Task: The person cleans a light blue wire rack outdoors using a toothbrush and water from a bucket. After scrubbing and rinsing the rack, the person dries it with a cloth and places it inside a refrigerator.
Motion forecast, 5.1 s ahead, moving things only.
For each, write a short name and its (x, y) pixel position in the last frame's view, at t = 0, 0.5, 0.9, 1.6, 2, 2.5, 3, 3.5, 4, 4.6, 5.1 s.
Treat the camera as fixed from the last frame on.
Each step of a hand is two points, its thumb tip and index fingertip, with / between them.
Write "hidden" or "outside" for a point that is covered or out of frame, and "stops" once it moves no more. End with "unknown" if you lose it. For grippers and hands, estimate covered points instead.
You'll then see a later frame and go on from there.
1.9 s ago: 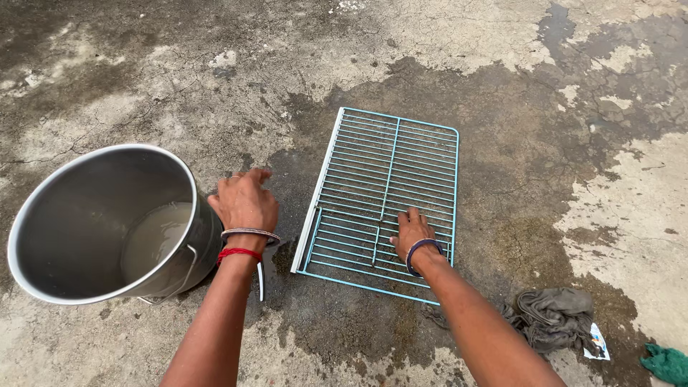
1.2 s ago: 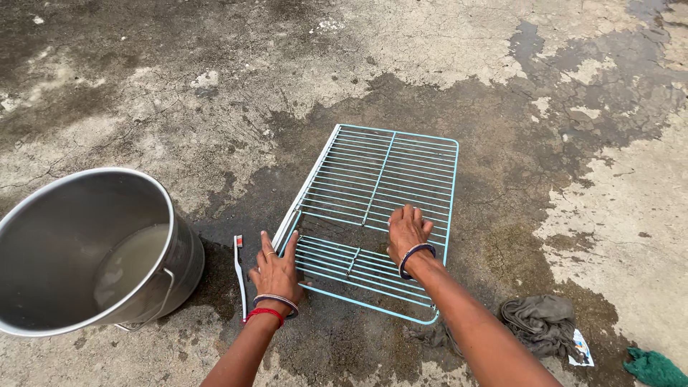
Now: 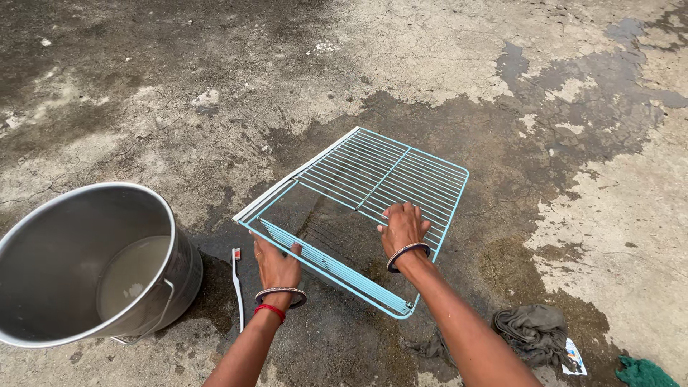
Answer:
light blue wire rack: (363, 206) (361, 195) (372, 194) (379, 197) (377, 200) (377, 155) (385, 124) (410, 143) (397, 154) (431, 185) (423, 188)
left hand: (299, 243)/(248, 228) (275, 235)/(281, 249) (284, 235)/(292, 241) (280, 221)/(284, 222) (279, 210)/(280, 216) (292, 186)/(286, 172) (428, 20)/(386, 69) (407, 109)/(393, 111) (360, 81)/(372, 88) (397, 82)/(404, 90) (398, 146)/(386, 91)
right hand: (380, 230)/(387, 218) (383, 217)/(390, 206) (392, 215)/(401, 205) (399, 221)/(410, 212) (396, 223)/(407, 213) (395, 184)/(406, 175) (382, 128)/(383, 132) (391, 162)/(389, 165) (472, 121)/(469, 118) (575, 84)/(557, 83) (617, 102)/(586, 101)

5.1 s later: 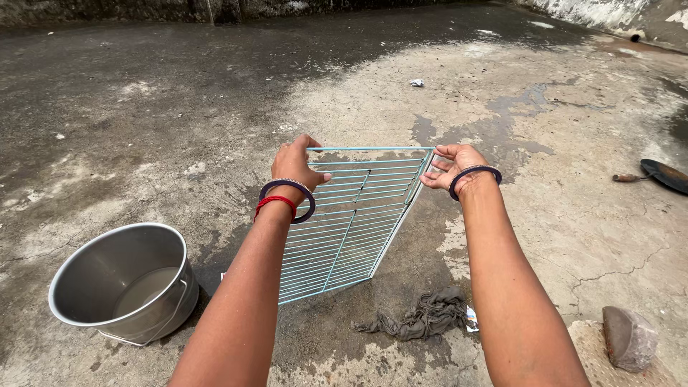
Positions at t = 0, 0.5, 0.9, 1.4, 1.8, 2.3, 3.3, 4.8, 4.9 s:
light blue wire rack: (355, 211) (353, 206) (357, 207) (340, 208) (306, 193) (315, 203) (317, 210) (322, 226) (324, 224)
white toothbrush with red bristles: (223, 289) (223, 289) (223, 289) (223, 289) (223, 289) (223, 289) (310, 297) (372, 169) (371, 165)
left hand: (325, 178)/(315, 150) (303, 175)/(319, 150) (314, 170)/(327, 143) (294, 133)/(303, 145) (236, 155)/(240, 164) (252, 243)/(254, 232) (253, 246)/(257, 243) (330, 154)/(336, 141) (333, 154)/(342, 140)
right hand: (443, 148)/(434, 149) (438, 163)/(433, 154) (435, 166)/(431, 158) (347, 186)/(351, 171) (292, 212)/(284, 215) (259, 300)/(260, 298) (329, 306)/(328, 298) (377, 189)/(377, 198) (375, 188)/(373, 196)

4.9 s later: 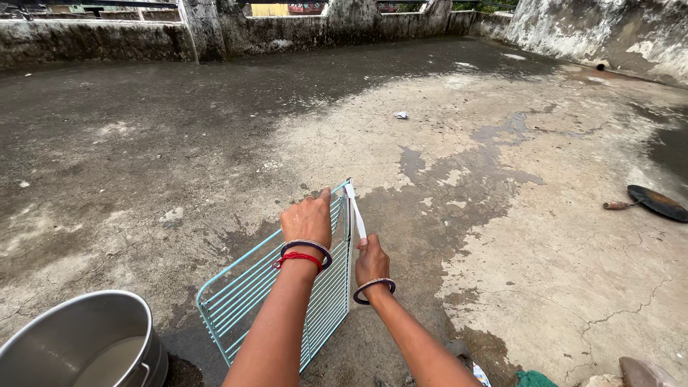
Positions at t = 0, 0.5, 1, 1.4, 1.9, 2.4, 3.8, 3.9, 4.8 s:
white toothbrush with red bristles: (358, 217) (359, 242) (362, 225) (365, 220) (374, 211) (376, 198) (394, 192) (388, 197) (378, 218)
left hand: (317, 206)/(326, 190) (316, 210)/(330, 193) (320, 212)/(332, 188) (327, 214)/(337, 190) (324, 213)/(331, 190) (329, 208)/(335, 191) (340, 214)/(344, 196) (337, 212)/(343, 193) (329, 215)/(338, 189)
right hand: (364, 237)/(363, 245) (365, 262)/(368, 266) (367, 242)/(369, 249) (367, 237)/(367, 245) (376, 234)/(374, 245) (392, 209)/(397, 225) (405, 204)/(409, 221) (403, 209)/(408, 227) (390, 236)/(397, 245)

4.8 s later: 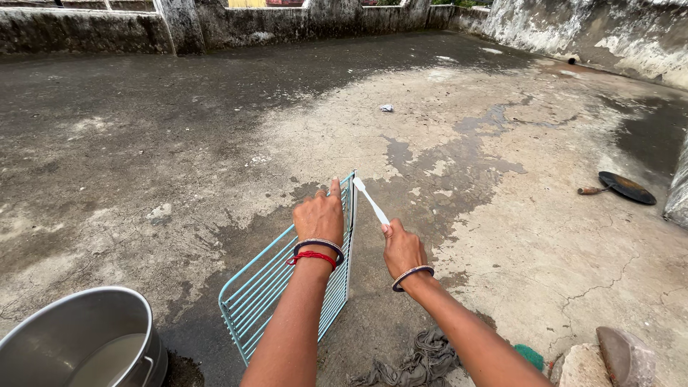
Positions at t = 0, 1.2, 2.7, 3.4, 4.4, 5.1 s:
light blue wire rack: (306, 271) (305, 268) (300, 270) (293, 267) (256, 291) (278, 354)
white toothbrush with red bristles: (375, 207) (363, 209) (364, 261) (360, 263) (343, 296) (325, 304)
left hand: (328, 205)/(335, 181) (331, 206)/(337, 180) (330, 202)/(339, 181) (324, 203)/(335, 180) (241, 236)/(242, 236) (231, 303)/(232, 303)
right hand: (386, 225)/(392, 233) (364, 233)/(370, 236) (368, 281)/(374, 287) (360, 282)/(366, 290) (348, 314)/(355, 320) (335, 323)/(336, 328)

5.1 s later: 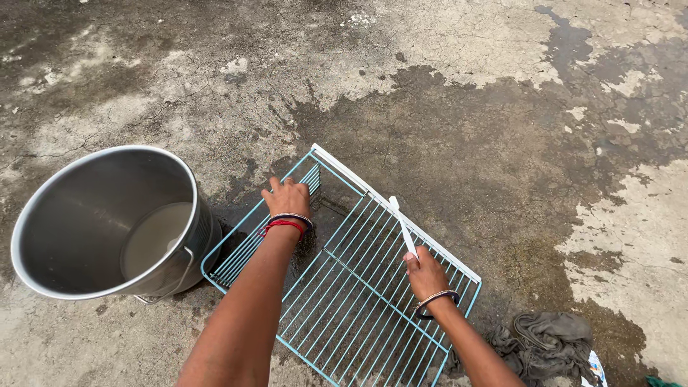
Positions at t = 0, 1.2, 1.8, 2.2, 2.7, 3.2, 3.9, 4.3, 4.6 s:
white toothbrush with red bristles: (406, 233) (211, 319) (197, 329) stops
steel bucket: (114, 224) (114, 224) (137, 202) (94, 135) (201, 108) (331, 107) (512, 231) (510, 223) (555, 245)
left hand: (298, 195)/(299, 195) (144, 246)/(147, 228) (94, 231)/(50, 204) (80, 151)/(38, 77) (214, 109)/(202, 37) (293, 83)/(287, 37) (382, 202)/(393, 216) (398, 189)/(401, 183) (435, 233)/(437, 221)
right hand: (409, 253)/(409, 258) (243, 337)/(236, 315) (244, 203)/(232, 201) (302, 145)/(294, 140) (355, 140)/(352, 135) (462, 156)/(415, 122) (515, 187)/(524, 188) (524, 177)/(519, 181) (598, 214)/(591, 215)

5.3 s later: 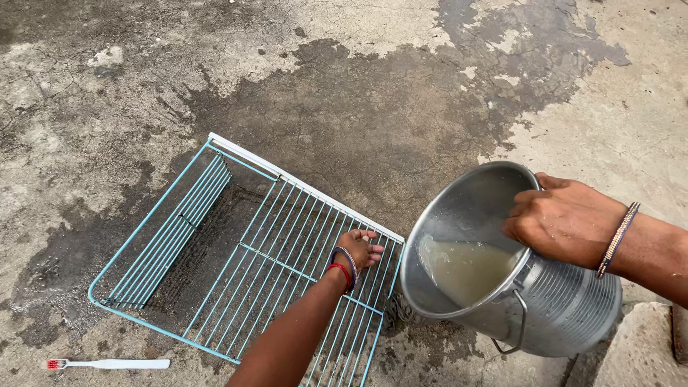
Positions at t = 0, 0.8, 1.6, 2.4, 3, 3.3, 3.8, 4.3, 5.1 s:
white toothbrush with red bristles: (110, 364) (110, 364) (110, 364) (121, 353) (290, 251) (373, 240) (375, 234) (365, 225) (358, 221)
steel bucket: (507, 258) (418, 132) (425, 135) stops
left hand: (370, 243)/(376, 238) (308, 226)/(316, 216) (287, 256)/(307, 245) (133, 356)/(137, 344) (221, 259)/(232, 254) (337, 300)/(345, 238) (344, 317)/(349, 241) stops
right hand: (530, 239)/(532, 237) (451, 158)/(446, 162) (366, 257)/(357, 250) (170, 353)/(155, 345) (321, 271)/(313, 251) (385, 259)/(375, 226) (386, 252)/(367, 221) (388, 249)/(367, 220) (373, 244)/(356, 213)

